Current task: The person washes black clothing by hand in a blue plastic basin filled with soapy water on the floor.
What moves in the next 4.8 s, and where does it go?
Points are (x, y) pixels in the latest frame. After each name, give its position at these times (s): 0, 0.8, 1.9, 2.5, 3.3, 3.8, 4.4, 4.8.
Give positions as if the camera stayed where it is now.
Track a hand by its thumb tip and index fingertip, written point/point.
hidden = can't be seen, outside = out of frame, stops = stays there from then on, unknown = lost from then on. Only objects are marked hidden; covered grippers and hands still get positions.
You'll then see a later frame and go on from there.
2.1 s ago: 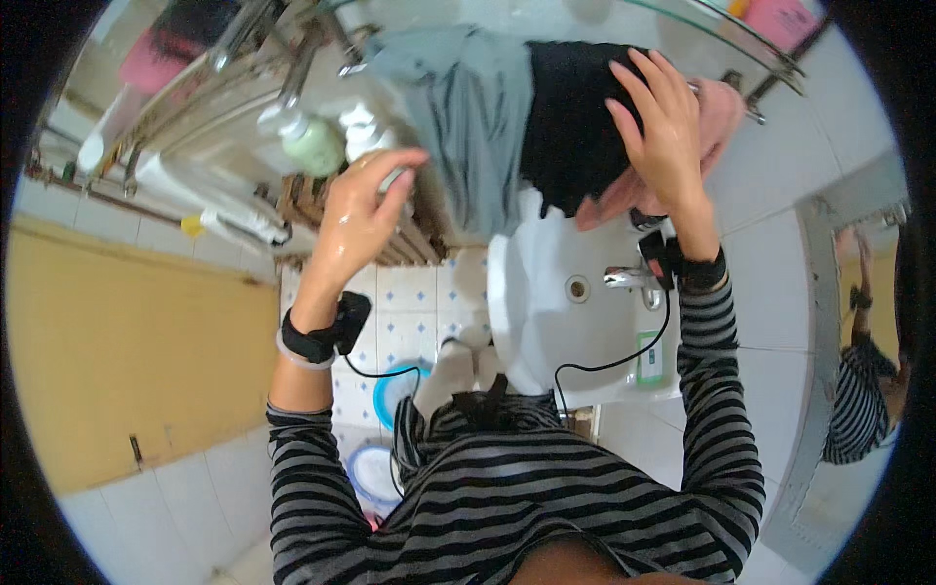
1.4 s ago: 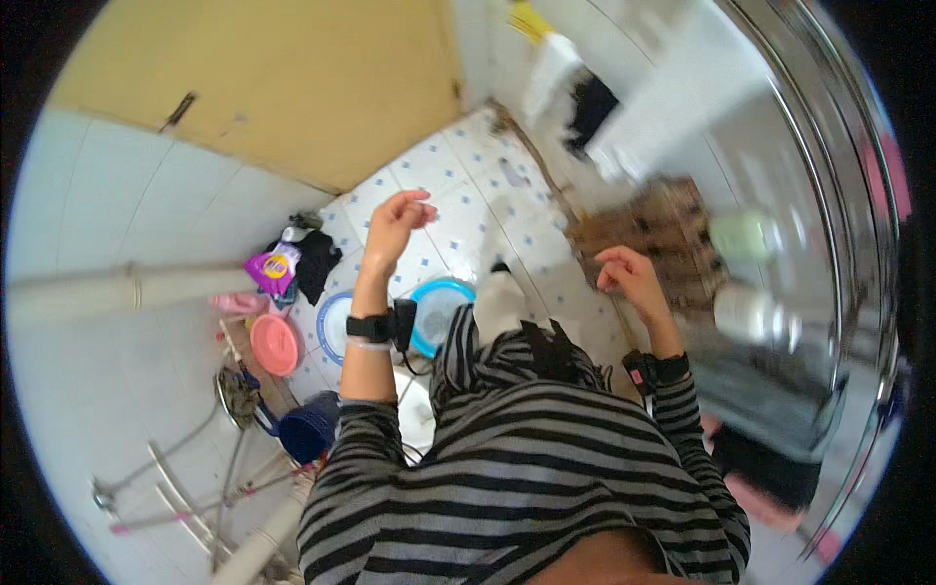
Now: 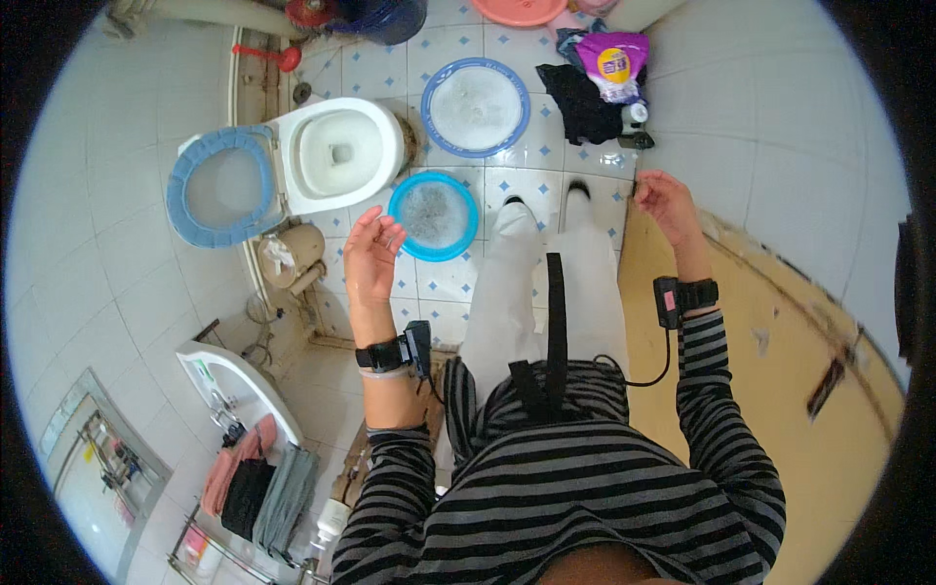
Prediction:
black garment: (581, 105) (577, 101) (631, 129) (585, 131) (609, 86) (559, 87) (407, 199) (414, 225)
left hand: (374, 223)/(377, 209) (475, 173)/(470, 177) (472, 150)/(469, 149) (474, 150)/(472, 148) (484, 140)/(489, 132) (536, 128)/(515, 98) (379, 211)/(381, 206) (374, 232)/(373, 229)
right hand: (652, 180)/(641, 174) (579, 119)/(588, 97) (698, 135)/(685, 115) (585, 143)/(570, 114) (623, 74)/(624, 57) (610, 65)/(609, 49) (489, 100)/(484, 91) (401, 224)/(396, 225)

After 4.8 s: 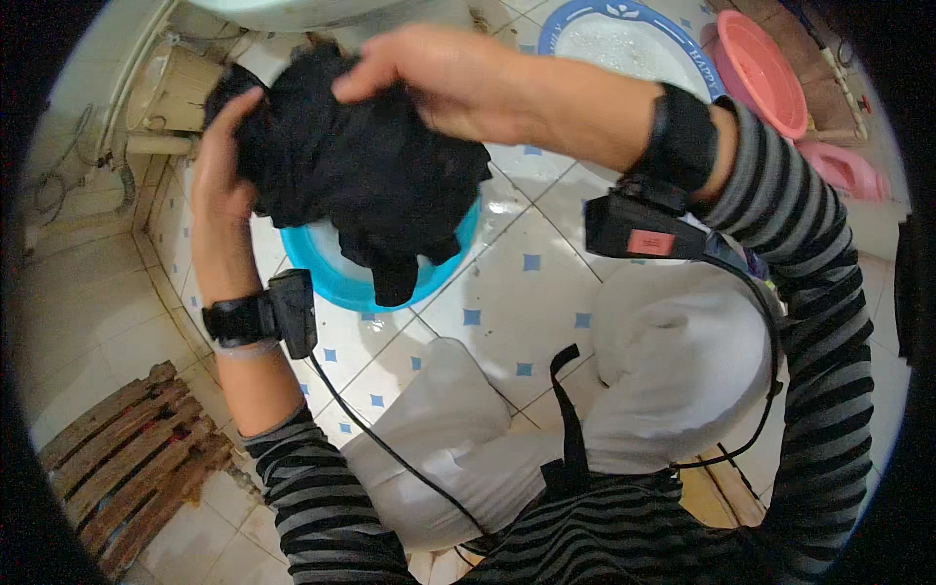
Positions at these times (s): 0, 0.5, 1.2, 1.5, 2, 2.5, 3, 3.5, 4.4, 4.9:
black garment: (358, 168) (381, 198) (351, 216) (344, 206) (343, 205) (352, 203) (385, 216) (382, 208) (262, 164) (357, 190)
purple detergent bag: (749, 260) (749, 260) (745, 207) (751, 194) (824, 261) (712, 232) (712, 232) (712, 232) (712, 232) hidden
left hand: (257, 88)/(269, 88) (362, 223)/(333, 175) (332, 221)/(329, 215) (295, 191)/(307, 189) (291, 197)/(306, 193) (358, 234)/(326, 182) (370, 238)/(356, 197) (362, 206)/(361, 195) (270, 159)/(285, 150) (363, 218)/(333, 169)
right hand: (337, 92)/(321, 97) (775, 132)/(765, 131) (782, 232)/(781, 246) (793, 214)/(792, 218) (869, 269)/(863, 264) (484, 37)/(450, 25) (415, 201)/(366, 182) (429, 208)/(394, 172) (122, 119)/(115, 107) (396, 188)/(352, 164)

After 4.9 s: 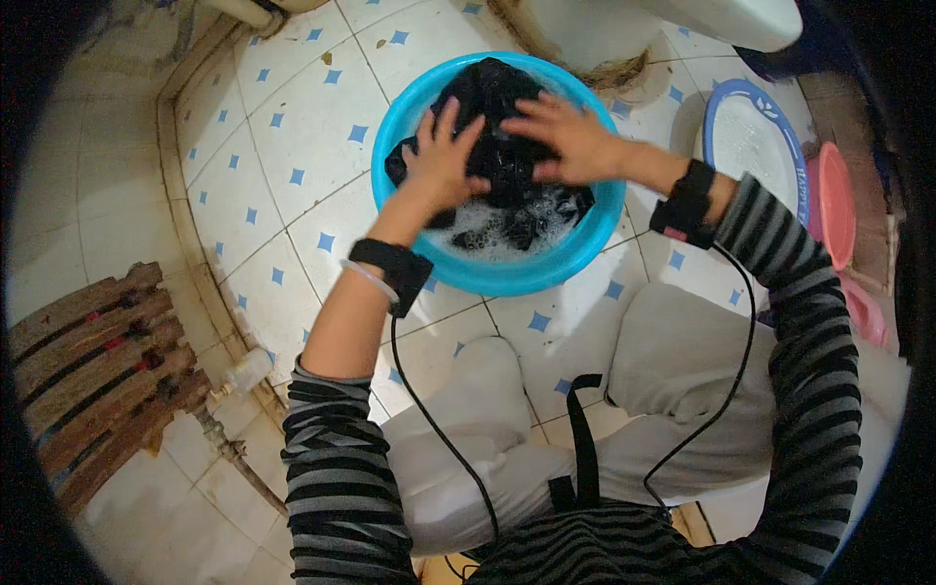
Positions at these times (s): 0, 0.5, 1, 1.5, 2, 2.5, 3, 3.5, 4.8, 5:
black garment: (494, 154) (484, 195) (530, 114) (563, 83) (485, 174) (488, 178) (578, 116) (550, 87) (463, 163) (449, 178)
left hand: (482, 185)/(474, 119) (461, 208)/(459, 188) (495, 154)/(489, 86) (475, 82)/(480, 74) (459, 195)/(457, 148) (449, 155)/(451, 146) unknown
right hand: (541, 172)/(508, 126) (510, 182)/(482, 167) (571, 54)/(535, 27) outside (526, 201)/(490, 156) (505, 165)/(487, 137) unknown

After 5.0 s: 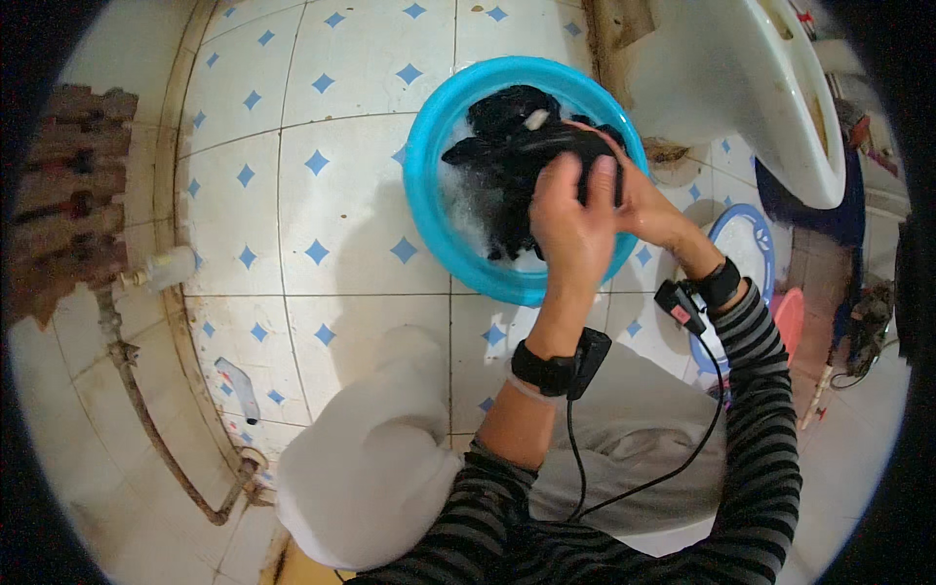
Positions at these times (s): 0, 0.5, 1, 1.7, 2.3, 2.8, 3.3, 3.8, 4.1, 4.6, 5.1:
black garment: (526, 161) (593, 165) (550, 175) (531, 156) (534, 168) (534, 164) (538, 170) (542, 174) (547, 173) (552, 181) (543, 178)
left hand: (612, 166)/(601, 166) (544, 173)/(547, 162) (528, 195)/(530, 203) (501, 213)/(512, 218) (545, 217)/(537, 193) (505, 214)/(476, 205) (491, 207)/(481, 206) (544, 189)/(553, 174) (560, 201)/(568, 193) (560, 203)/(585, 190) (560, 222)/(568, 206)
right hand: (588, 222)/(579, 133) (685, 152)/(647, 136) (589, 152)/(599, 142) (543, 198)/(544, 191) (530, 223)/(545, 202) (566, 222)/(545, 199) (594, 151)/(578, 157) (598, 189)/(586, 178) (584, 198)/(589, 179) (607, 192)/(608, 188) (586, 234)/(590, 222)

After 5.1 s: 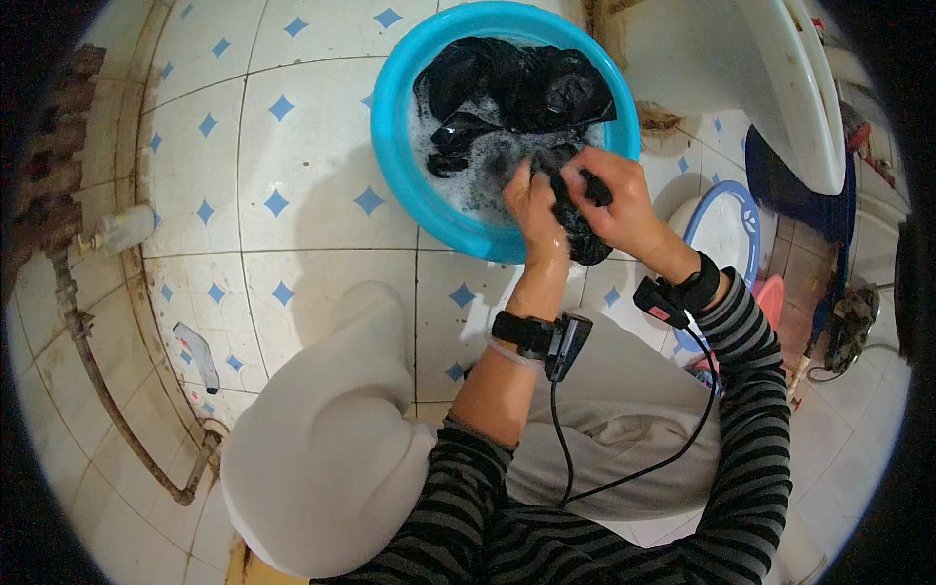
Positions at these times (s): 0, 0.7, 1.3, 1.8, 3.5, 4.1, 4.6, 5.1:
black garment: (524, 123) (545, 123) (536, 117) (553, 121) (523, 121) stops
left hand: (540, 173)/(550, 156) (560, 154)/(570, 144) (494, 123)/(488, 100) (517, 190)/(514, 170) (592, 170)/(585, 163) (566, 169)/(563, 162) (584, 168)/(584, 160) (570, 173)/(556, 161)
right hand: (570, 185)/(575, 172) (650, 139)/(633, 123) (688, 112)/(664, 88) (714, 109)/(692, 78) (621, 116)/(612, 120) (588, 133)/(591, 149) (593, 136)/(596, 146) (595, 130)/(590, 138)

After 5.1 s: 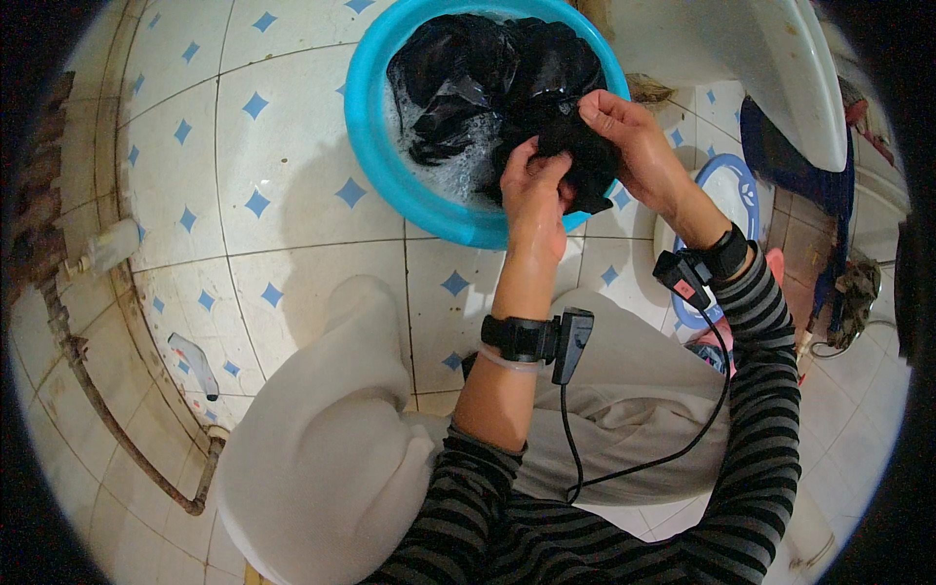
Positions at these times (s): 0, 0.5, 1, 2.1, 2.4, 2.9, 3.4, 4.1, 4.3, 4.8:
black garment: (506, 99) (504, 103) (507, 109) (504, 101) (502, 96) (486, 96) (502, 94) (493, 96) (503, 104) (506, 102)
left hand: (563, 152)/(548, 139) (489, 145)/(489, 146) (444, 153)/(447, 143) (466, 168)/(446, 148) (479, 156)/(482, 146) (482, 156)/(486, 142) (508, 148)/(526, 136) (495, 164)/(516, 131) (514, 138)/(533, 123) (468, 117)/(498, 108)
right hand: (589, 105)/(583, 113) (575, 129)/(581, 123) (580, 170)/(569, 149) (535, 172)/(504, 153) (531, 146)/(503, 128) (484, 210)/(492, 200) (517, 175)/(533, 177) (525, 211)/(502, 193) (543, 167)/(523, 146) (543, 187)/(532, 171)

